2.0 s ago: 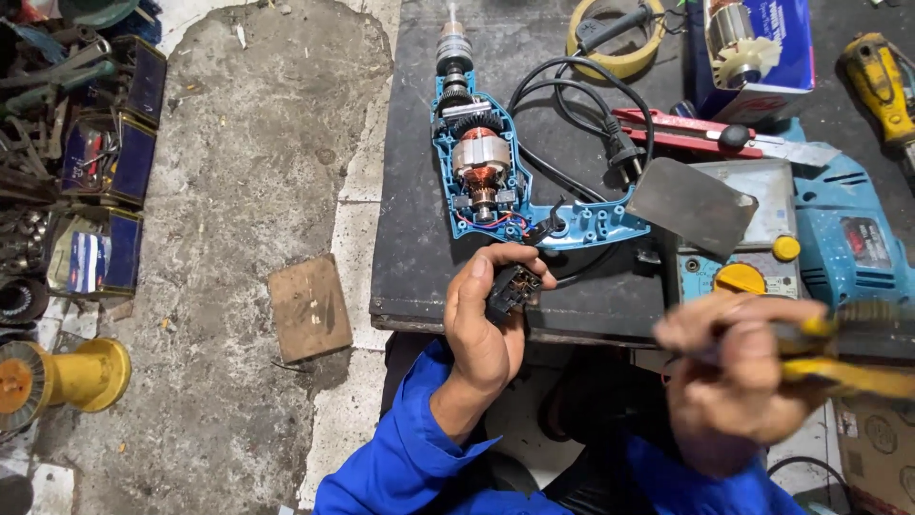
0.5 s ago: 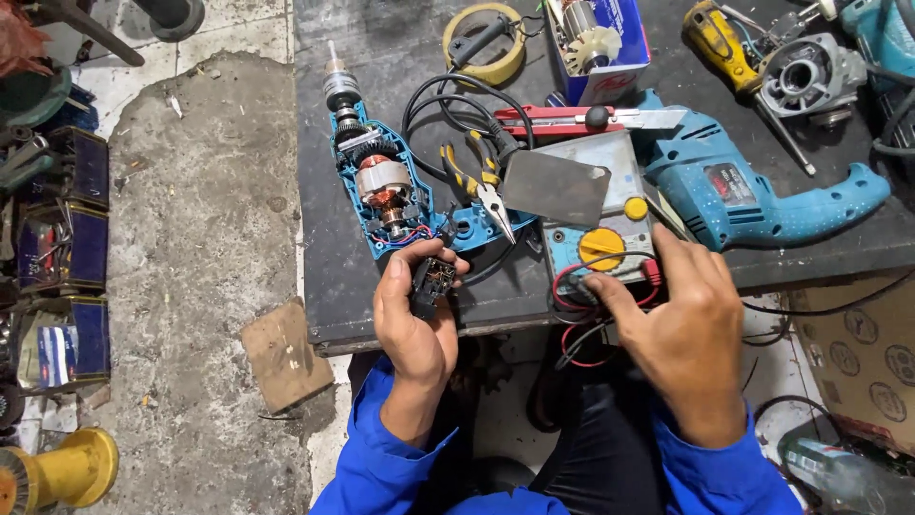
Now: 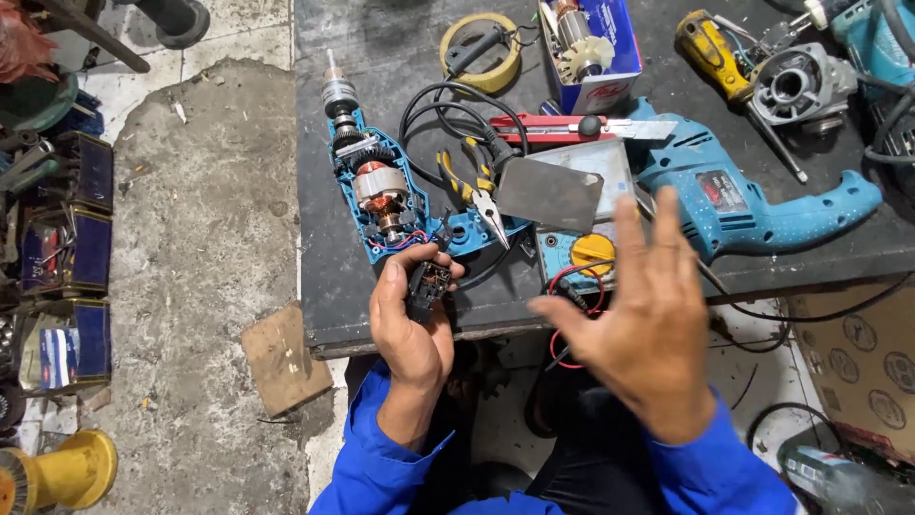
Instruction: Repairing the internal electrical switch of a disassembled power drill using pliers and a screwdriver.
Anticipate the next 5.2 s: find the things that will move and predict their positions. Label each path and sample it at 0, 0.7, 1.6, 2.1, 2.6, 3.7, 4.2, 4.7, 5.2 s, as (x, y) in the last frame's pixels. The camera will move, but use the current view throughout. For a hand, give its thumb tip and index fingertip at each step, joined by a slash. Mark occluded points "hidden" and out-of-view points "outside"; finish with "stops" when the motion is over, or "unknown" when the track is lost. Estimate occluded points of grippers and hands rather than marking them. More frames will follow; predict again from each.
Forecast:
analog multimeter with leads: (579, 222) (738, 156) (684, 150) stops
thin metal pick with looped end: hidden (584, 229) (588, 198) (588, 264) (490, 323) (498, 332) (488, 340) (490, 338) (503, 336)
left hand: (393, 268)/(434, 251) (392, 268)/(432, 253) (376, 263)/(433, 261) (381, 258)/(443, 264) (387, 259)/(450, 265) stops
right hand: (532, 307)/(627, 194) (681, 224)/(750, 133) (610, 237)/(620, 217) (537, 270)/(553, 268) (447, 312)/(454, 304) (452, 304)/(455, 305) (452, 304)/(449, 309) (450, 306)/(451, 310) (460, 308)/(465, 308)

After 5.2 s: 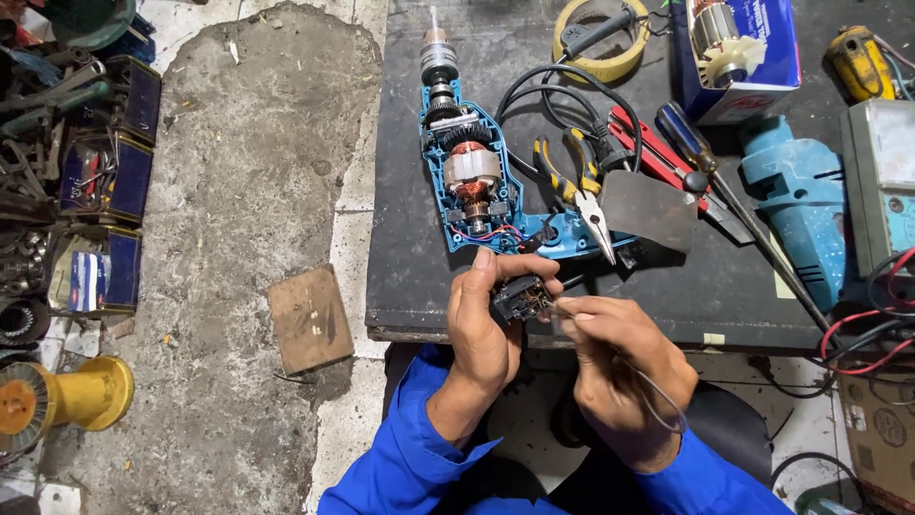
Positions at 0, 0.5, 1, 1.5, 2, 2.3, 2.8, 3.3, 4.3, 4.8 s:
black drill trigger switch: (519, 299) (523, 300) (522, 303) (532, 304) (528, 308) (525, 309) (525, 313) (520, 307) (504, 300) (458, 296)
thin metal pick with looped end: (632, 370) (627, 373) (620, 376) (625, 373) (626, 371) (620, 374) (615, 382) (622, 379) (764, 319) (580, 403)
left hand: (484, 253)/(553, 270) (487, 252)/(556, 270) (488, 253)/(556, 273) (504, 259)/(566, 279) (500, 258)/(560, 281) (496, 258)/(562, 286) (502, 259)/(551, 294) (496, 253)/(553, 289) (463, 253)/(529, 271) (407, 256)/(474, 255)
right hand: (568, 324)/(580, 327) (569, 321)/(577, 327) (569, 322)/(572, 331) (574, 320)/(572, 323) (567, 321)/(569, 324) (567, 325)/(566, 331) (562, 328)/(559, 333) (562, 325)/(570, 331) (707, 274)/(729, 272) (544, 330)/(538, 309)

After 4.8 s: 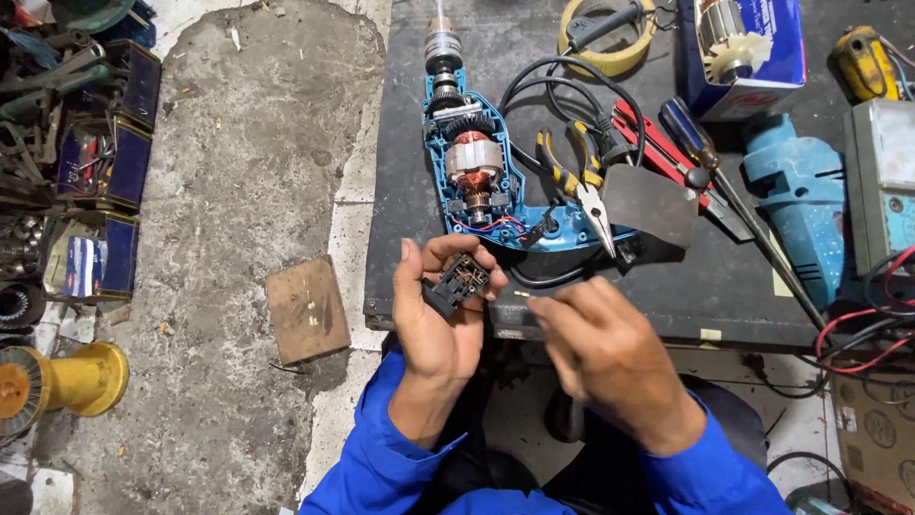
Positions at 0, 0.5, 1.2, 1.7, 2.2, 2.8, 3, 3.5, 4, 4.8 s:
black drill trigger switch: (456, 285) (463, 286) (471, 281) (470, 279) (476, 282) (491, 304) (492, 304) (483, 301) (489, 300) (501, 309)
thin metal pick with looped end: (576, 393) (547, 397) (538, 397) (498, 397) (536, 388) (566, 400) (570, 402) (683, 327) (703, 304) (728, 278)
left hand: (406, 244)/(473, 245) (422, 233)/(486, 251) (435, 226)/(496, 249) (434, 227)/(491, 246) (443, 230)/(501, 252) (553, 297)/(554, 283) (554, 292)/(555, 286) (542, 278)/(548, 284) (547, 277)/(552, 287) (553, 288)/(558, 281)
right hand: (541, 321)/(536, 299) (519, 328)/(509, 300) (533, 309)/(534, 321) (520, 304)/(531, 331) (549, 306)/(558, 316) (574, 297)/(560, 299) (570, 292)/(566, 300) (710, 247)/(719, 223) (747, 285)/(736, 212) (570, 285)/(564, 288)

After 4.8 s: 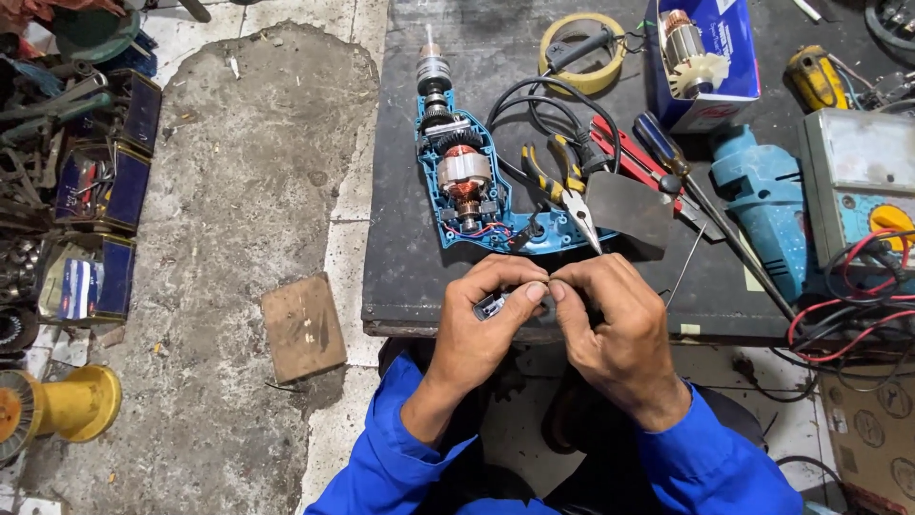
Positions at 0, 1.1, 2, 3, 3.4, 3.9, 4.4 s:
black drill trigger switch: (492, 305) (482, 300) (475, 294) (480, 298) (488, 299) (481, 299) (490, 301)
yellow-handled long-nose pliers: (568, 195) (568, 195) (704, 289) (627, 296) (591, 307) (607, 302) (591, 310)
gray sandpaper sheet: (628, 209) (628, 209) (655, 239) (659, 224) stops
right hand: (555, 280)/(550, 283) (567, 245)/(580, 218) (797, 293)/(786, 297) (590, 275)/(582, 266) (560, 282)/(548, 278) (567, 275)/(562, 275) (561, 280)/(552, 283)

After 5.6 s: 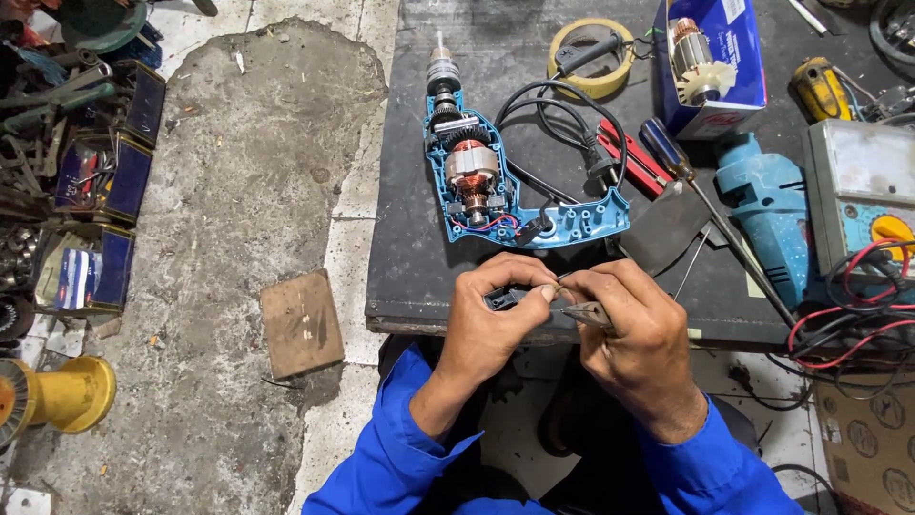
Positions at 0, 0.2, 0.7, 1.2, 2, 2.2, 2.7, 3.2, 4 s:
yellow-handled long-nose pliers: (598, 316) (606, 317) (589, 336) (589, 336) (631, 284) (636, 291) (602, 307) (598, 314) (595, 321)
left hand: (551, 289)/(556, 285) (555, 287)/(557, 287) (545, 283)/(552, 282) (553, 291)/(553, 280) (546, 282)/(546, 278) (549, 282)/(549, 276) (554, 285)/(554, 277) (551, 282)/(554, 278) (480, 235)/(552, 283)
right hand: (572, 282)/(563, 287) (577, 278)/(566, 281) (573, 283)/(562, 295) (574, 285)/(561, 294) (588, 265)/(593, 247) (592, 268)/(589, 257) (564, 282)/(556, 280) (569, 289)/(560, 293) (558, 298)/(549, 302)

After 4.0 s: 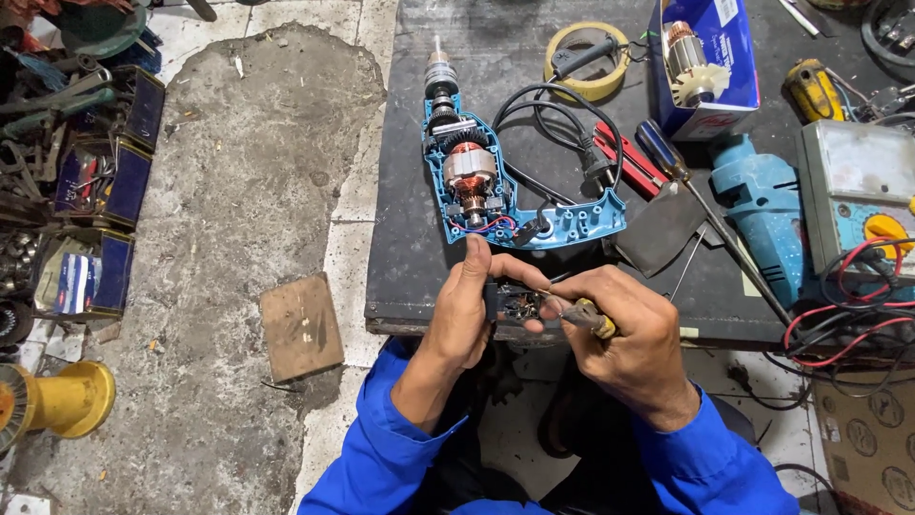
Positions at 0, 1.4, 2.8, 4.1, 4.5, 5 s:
left hand: (478, 235)/(549, 282) (463, 224)/(541, 265) (456, 222)/(532, 266) (478, 226)/(545, 262) (482, 229)/(546, 264) (523, 286)/(541, 261)

